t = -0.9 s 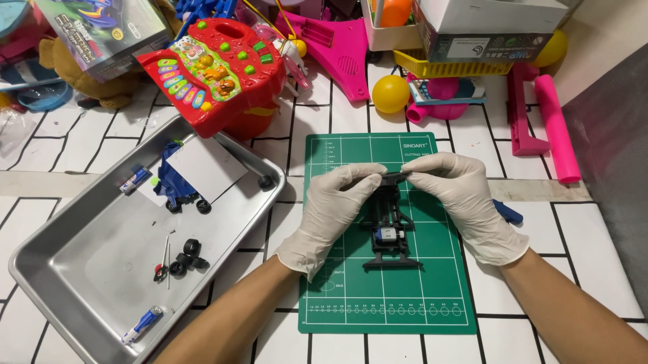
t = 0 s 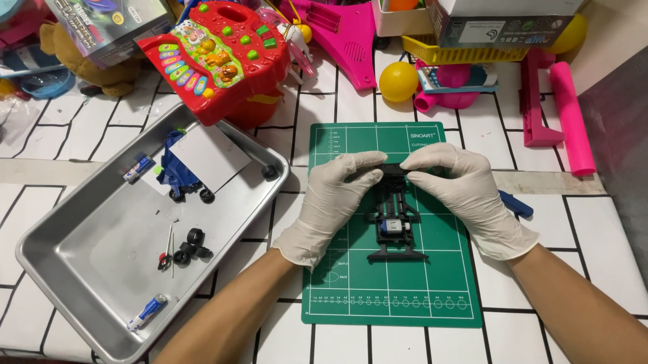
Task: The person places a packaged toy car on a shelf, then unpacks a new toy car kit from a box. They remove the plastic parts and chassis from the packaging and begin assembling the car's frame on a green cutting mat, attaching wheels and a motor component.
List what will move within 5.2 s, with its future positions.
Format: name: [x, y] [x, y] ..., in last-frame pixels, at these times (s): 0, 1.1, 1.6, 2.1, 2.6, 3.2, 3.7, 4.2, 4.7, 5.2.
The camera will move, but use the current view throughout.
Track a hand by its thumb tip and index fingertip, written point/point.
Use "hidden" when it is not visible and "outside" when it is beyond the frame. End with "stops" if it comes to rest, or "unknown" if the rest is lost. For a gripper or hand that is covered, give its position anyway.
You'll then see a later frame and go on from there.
left hand: [385, 170]/[387, 153] [401, 180]/[393, 171] [386, 179]/[391, 160] [382, 180]/[386, 160] [381, 176]/[390, 160] [381, 181]/[391, 168] [381, 183]/[388, 170] [380, 186]/[391, 179] [369, 178]/[380, 180] [368, 175]/[380, 166]
right hand: [405, 175]/[403, 162] [394, 184]/[397, 169] [404, 175]/[397, 162] [404, 177]/[397, 172] [406, 179]/[402, 170] [407, 184]/[404, 175] [408, 184]/[404, 175] [407, 182]/[404, 175] [408, 178]/[402, 178] [409, 175]/[405, 178]

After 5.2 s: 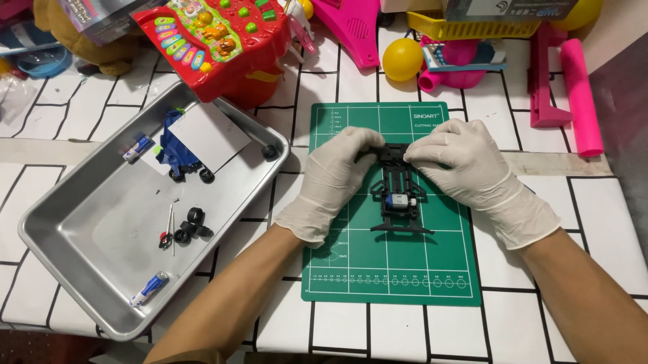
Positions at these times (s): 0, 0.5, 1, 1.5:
left hand: [369, 155]/[381, 146] [381, 158]/[388, 150] [374, 165]/[381, 162] [371, 164]/[387, 155]
right hand: [411, 155]/[406, 159] [418, 157]/[407, 155] [427, 159]/[408, 161] [429, 158]/[408, 159]

